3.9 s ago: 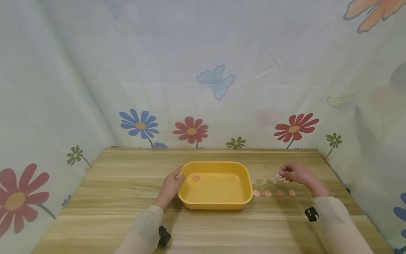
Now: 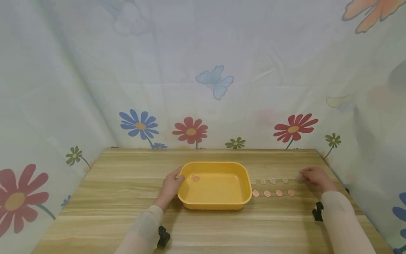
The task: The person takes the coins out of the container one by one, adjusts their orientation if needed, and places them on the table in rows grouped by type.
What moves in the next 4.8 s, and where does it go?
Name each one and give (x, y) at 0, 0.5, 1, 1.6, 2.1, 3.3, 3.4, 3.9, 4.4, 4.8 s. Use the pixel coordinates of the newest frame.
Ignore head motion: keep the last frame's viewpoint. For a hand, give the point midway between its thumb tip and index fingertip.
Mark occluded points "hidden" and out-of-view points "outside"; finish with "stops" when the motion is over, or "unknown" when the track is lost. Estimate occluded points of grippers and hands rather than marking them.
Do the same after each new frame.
right hand: (295, 174) (274, 154) (241, 153) (218, 159) (201, 167) (193, 180) (193, 180) (194, 181) (196, 177) (198, 172)

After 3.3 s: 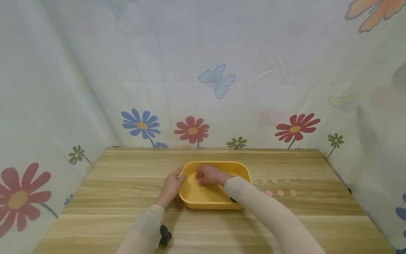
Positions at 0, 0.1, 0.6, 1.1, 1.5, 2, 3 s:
copper coin: (197, 180) (197, 180) (198, 181) (200, 181) (202, 175) (208, 170) hidden
right hand: (195, 179) (195, 179) (195, 180) (198, 177) (199, 172) (204, 167) unknown

